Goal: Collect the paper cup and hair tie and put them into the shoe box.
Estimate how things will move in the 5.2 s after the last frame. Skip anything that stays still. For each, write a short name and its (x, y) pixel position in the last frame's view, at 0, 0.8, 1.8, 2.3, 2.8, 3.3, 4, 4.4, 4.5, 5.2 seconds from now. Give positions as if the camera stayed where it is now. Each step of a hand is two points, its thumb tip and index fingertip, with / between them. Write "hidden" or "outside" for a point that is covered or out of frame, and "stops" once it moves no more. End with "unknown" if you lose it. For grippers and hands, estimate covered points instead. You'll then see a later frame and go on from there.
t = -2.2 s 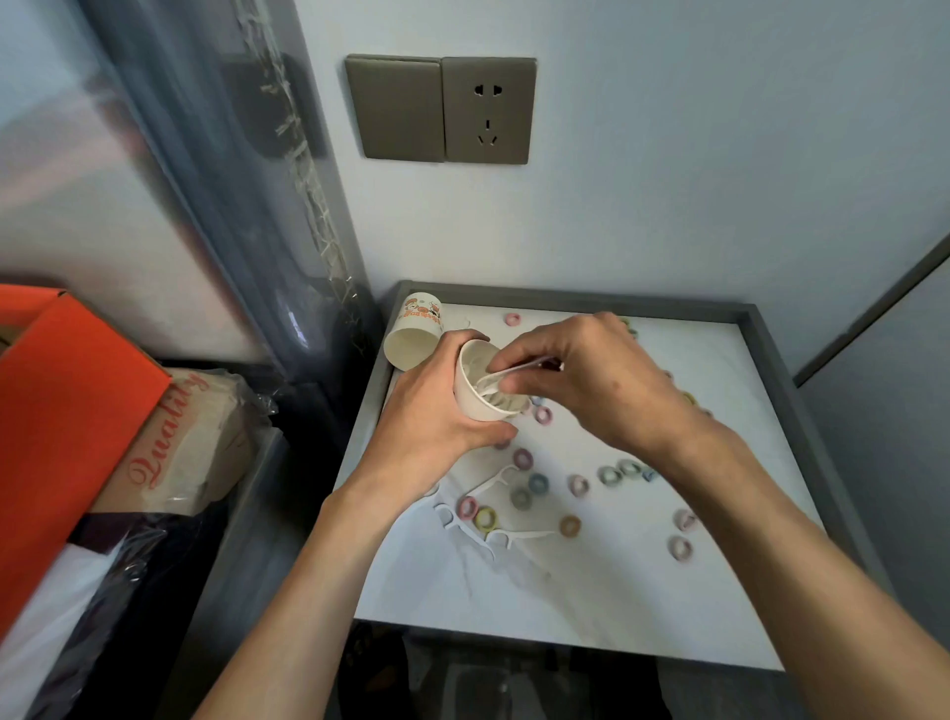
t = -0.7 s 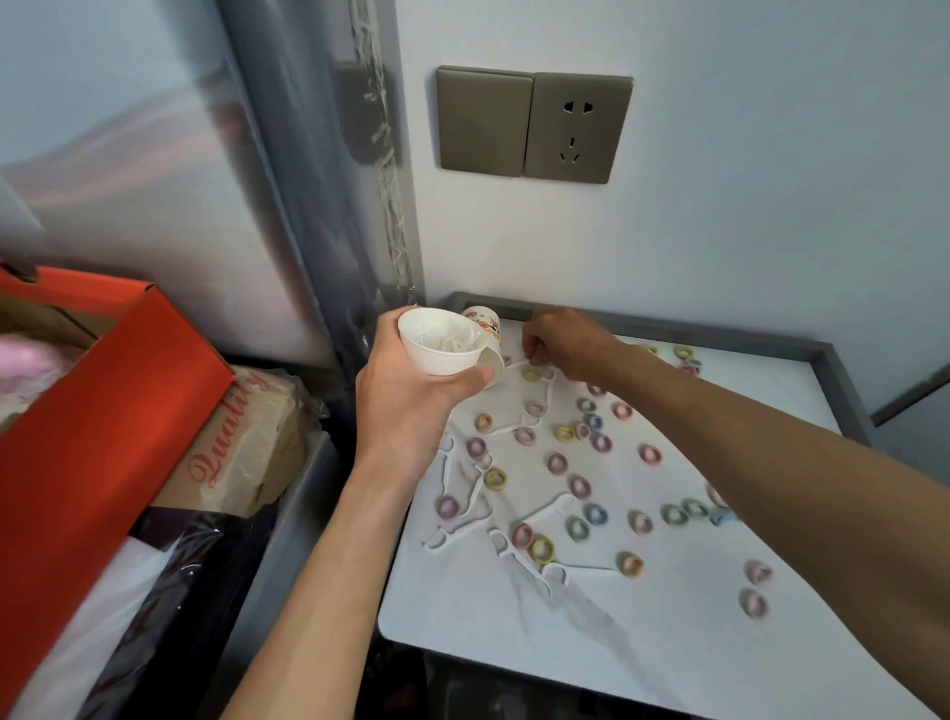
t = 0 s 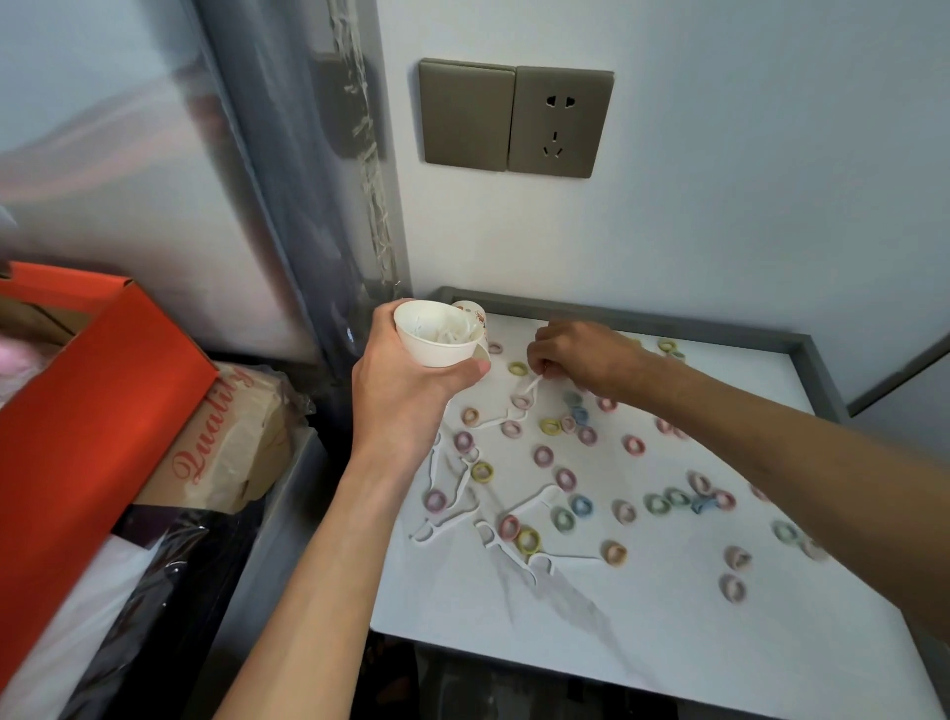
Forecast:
white paper cup with floss picks: (438, 334) (420, 334) (418, 336) (461, 366) (514, 409) (453, 420) (426, 409) (409, 411) (401, 416) (408, 422)
white floss pick: (496, 422) (496, 422) (489, 433) (518, 354) hidden hidden hidden hidden hidden hidden
white floss pick: (533, 499) (533, 499) (533, 499) (533, 499) (533, 499) (533, 499) (509, 501) hidden hidden hidden
left hand: (485, 365)/(428, 312) (473, 362)/(412, 311) (473, 364)/(411, 312) (496, 412)/(457, 339) (552, 469)/(515, 374) (494, 474)/(452, 387) (468, 461)/(425, 382) (454, 458)/(406, 385) (448, 460)/(400, 387) (450, 470)/(408, 395)
right hand: (552, 369)/(543, 371) (532, 376)/(521, 380) (503, 419)/(496, 413) (535, 359)/(540, 361) (536, 398)/(529, 381) (569, 557)/(562, 549) (532, 496)/(528, 491) (505, 530)/(510, 519) (495, 566)/(503, 552) (524, 511)/(516, 506)

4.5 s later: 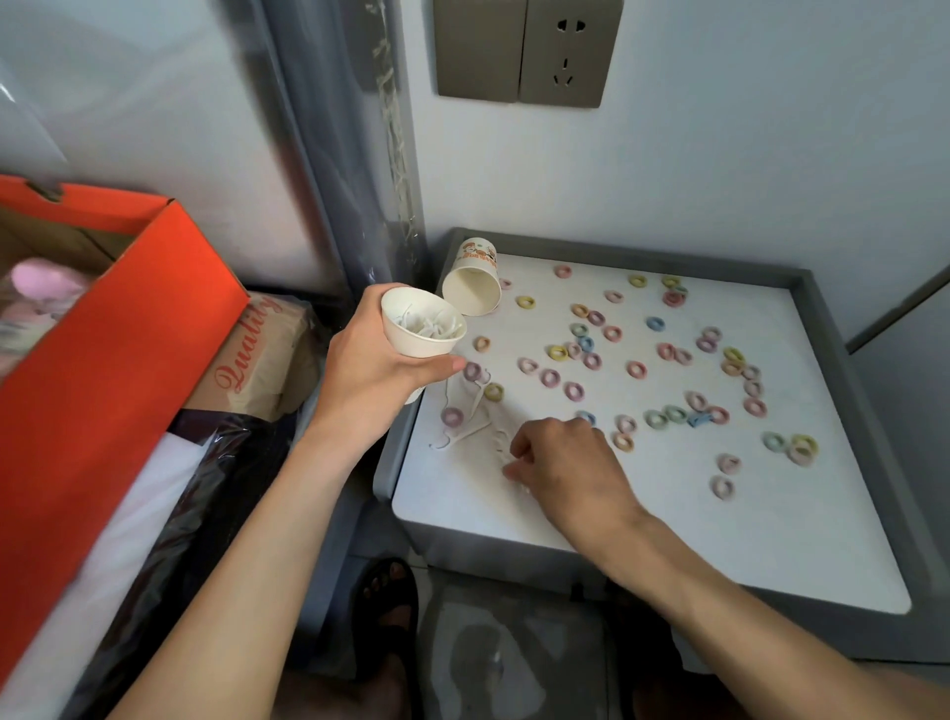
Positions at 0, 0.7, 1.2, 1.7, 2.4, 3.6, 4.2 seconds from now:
white paper cup with floss picks: (422, 325) (428, 331) (486, 353) (426, 315) (372, 296) stops
white floss pick: (447, 390) (447, 390) (447, 390) (447, 390) (447, 390) (444, 370) hidden
left hand: (465, 364)/(420, 299) (466, 374)/(428, 307) (517, 403)/(504, 325) (465, 356)/(417, 285) (424, 323)/(364, 271) (415, 322)/(358, 272) (415, 330)/(359, 276)
right hand: (507, 464)/(513, 455) (532, 415)/(526, 413) (493, 370)/(486, 377) (503, 342)/(488, 338) (480, 384)/(474, 390) (472, 364)/(453, 362) (464, 422)/(466, 421)

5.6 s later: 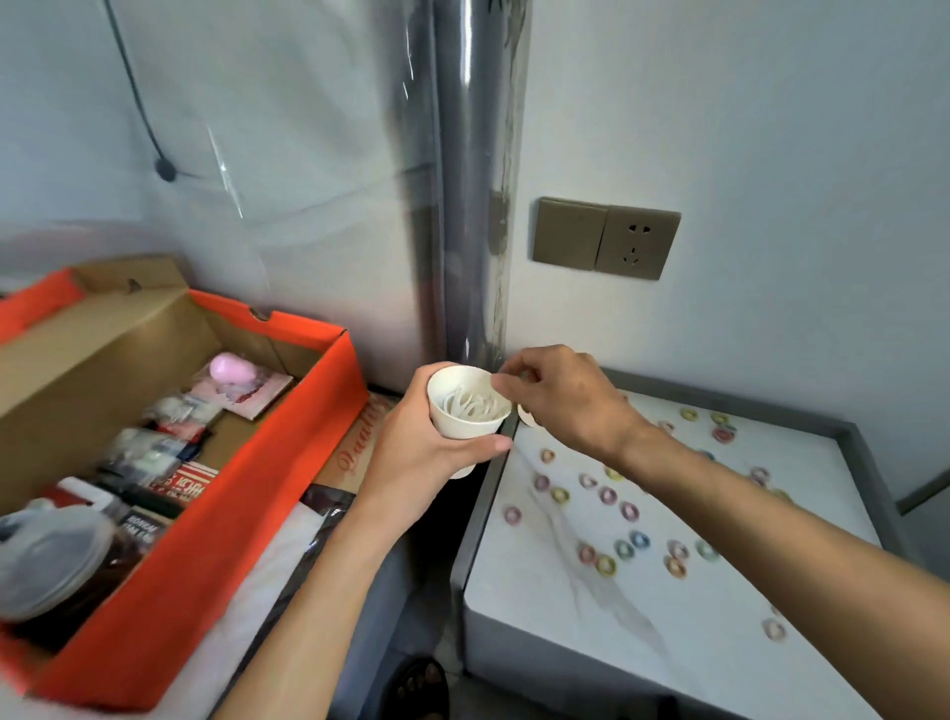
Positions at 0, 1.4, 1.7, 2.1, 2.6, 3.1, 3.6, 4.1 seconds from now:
white paper cup with floss picks: (468, 405) (303, 376) (305, 372) (305, 371) (305, 370) hidden hidden hidden
printed paper cup: (528, 416) (528, 416) (528, 416) (535, 396) (550, 400) (668, 491) (704, 506) (704, 508)
bunch of yellow and pink hair ties: (854, 600) (854, 600) (854, 600) (854, 600) (854, 600) (854, 600) (840, 583) (791, 500)
left hand: (511, 448)/(471, 376) (262, 389)/(269, 395) (267, 377)/(276, 385) (333, 380)/(360, 350) (490, 458)/(511, 431) (708, 551)/(691, 451) (745, 563)/(726, 471) (743, 568)/(736, 481)
right hand: (496, 376)/(500, 395) (385, 348)/(362, 351) (417, 366)/(395, 365) (546, 408)/(525, 397) (570, 427)/(562, 388) (724, 482)/(700, 476) (820, 581)/(829, 579) (764, 510)/(770, 505)

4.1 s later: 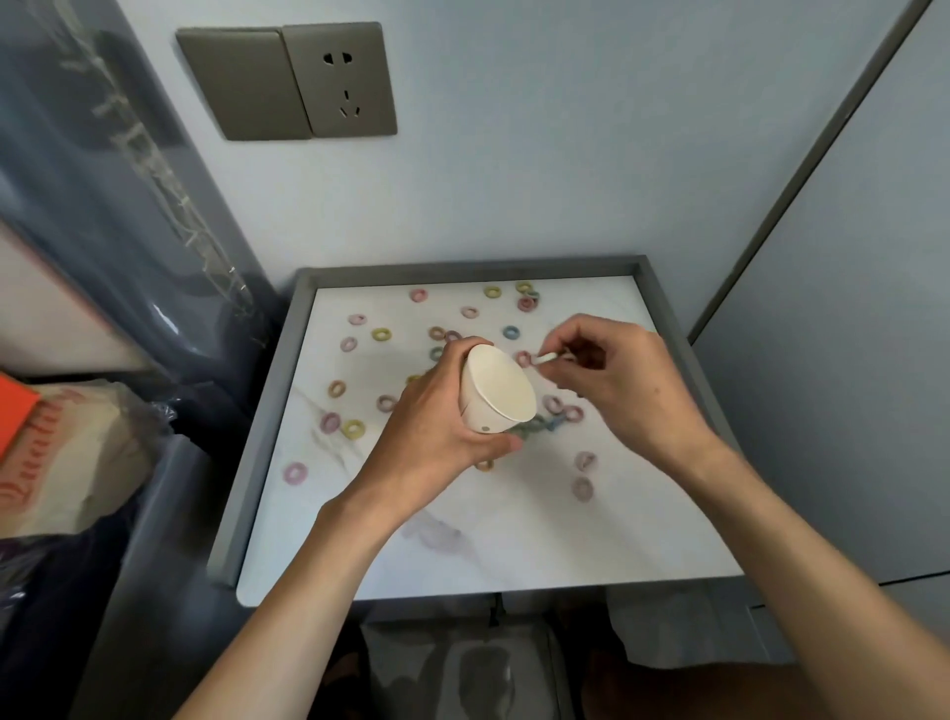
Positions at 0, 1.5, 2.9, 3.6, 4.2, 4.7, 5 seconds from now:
printed paper cup: (496, 390) (477, 382) (491, 410) (480, 384) stops
left hand: (523, 446)/(499, 354) (523, 425)/(473, 345) (527, 460)/(491, 375) (520, 428)/(475, 347) (513, 418)/(470, 338) (518, 422)/(475, 339) (519, 424)/(483, 340)
right hand: (535, 375)/(536, 368) (572, 416)/(577, 417) (619, 391)/(604, 397) (554, 337)/(547, 320) (561, 357)/(556, 341) (569, 365)/(574, 371) (477, 380)/(466, 368)

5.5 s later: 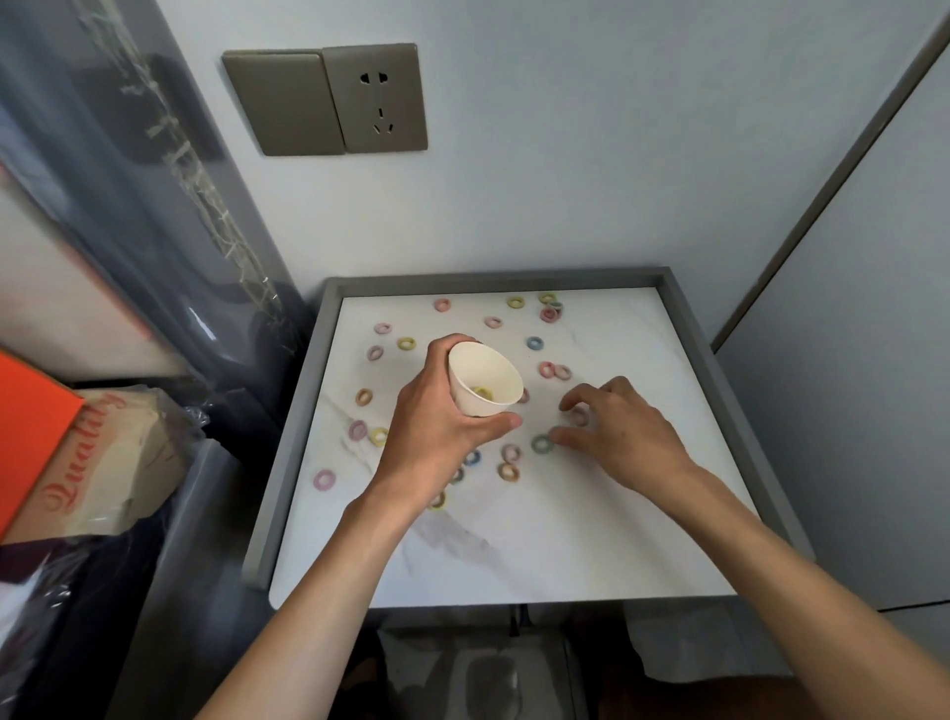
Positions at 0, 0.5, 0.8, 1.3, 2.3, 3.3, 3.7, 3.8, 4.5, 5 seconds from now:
printed paper cup: (484, 380) (488, 386) (491, 391) (488, 382) (448, 356) (434, 342) (423, 339) (423, 338) (415, 339) (391, 335)
bunch of blue and green hair ties: (559, 436) (554, 437) (542, 351) hidden hidden hidden hidden hidden hidden hidden
left hand: (522, 421)/(481, 350) (521, 430)/(488, 358) (525, 435)/(492, 358) (523, 421)/(484, 348) (490, 390)/(438, 324) (477, 376)/(426, 313) (466, 373)/(413, 311) (465, 373)/(412, 312) (457, 372)/(404, 310) (436, 364)/(380, 309)
right hand: (547, 433)/(564, 410) (559, 435)/(553, 436) (541, 354)/(540, 352) (532, 361)/(518, 351) (530, 361)/(527, 351) (548, 283)/(539, 274) (545, 316)/(542, 307) (548, 315)/(544, 315) (439, 300)/(420, 297) (483, 321)/(489, 309)

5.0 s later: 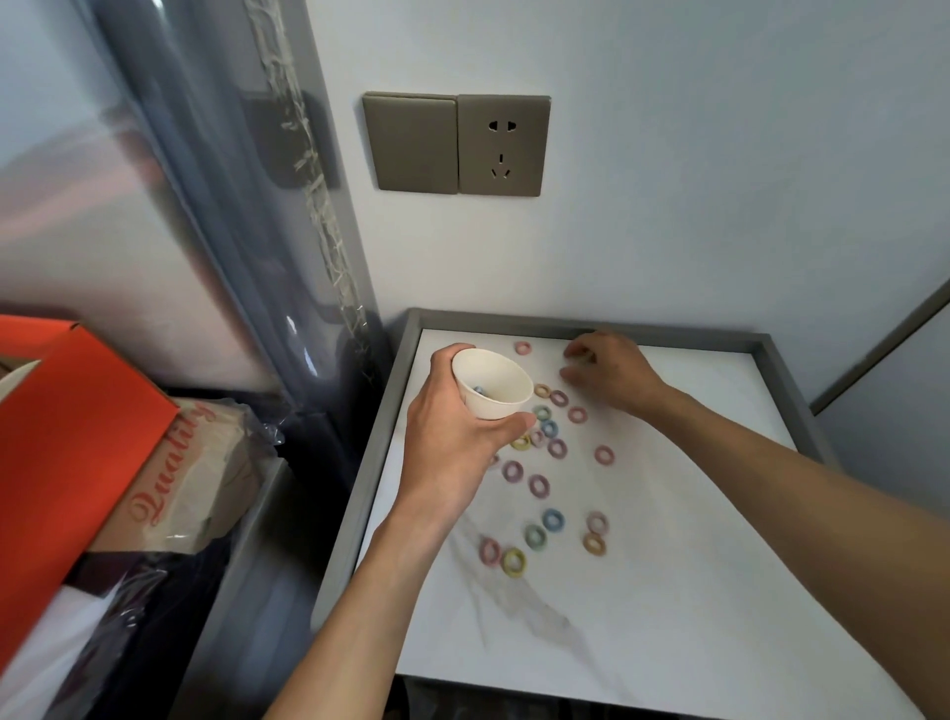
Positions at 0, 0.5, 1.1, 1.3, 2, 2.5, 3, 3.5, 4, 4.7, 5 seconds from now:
printed paper cup: (491, 383) (488, 386) (498, 392) (501, 395) (484, 392) (511, 412) (519, 417) (502, 421) (511, 426) (465, 421) (421, 416)
yellow hair tie: (582, 358) (563, 372) hidden hidden hidden hidden hidden hidden hidden hidden hidden
pink hair tie: (570, 373) (557, 360) (533, 337) hidden hidden hidden hidden hidden hidden hidden hidden
blue hair tie: (552, 520) (552, 520) (552, 520) (552, 520) (552, 520) (552, 520) (552, 520) (557, 522) (595, 492) hidden hidden
left hand: (534, 419)/(483, 355) (532, 425)/(481, 358) (544, 434)/(493, 361) (551, 436)/(505, 362) (526, 429)/(476, 363) (550, 459)/(508, 383) (554, 472)/(517, 391) (540, 468)/(499, 389) (545, 479)/(508, 397) (504, 469)/(463, 388) (470, 455)/(420, 382)
right hand: (565, 370)/(570, 357) (562, 386)/(559, 386) (532, 343)/(533, 353) (504, 395)/(490, 391) (545, 439)/(540, 421) (593, 438)/(579, 437) (577, 400)/(561, 393) (575, 552)/(545, 525) (598, 492)/(583, 501) (541, 460)/(532, 445) (491, 578)/(472, 551)

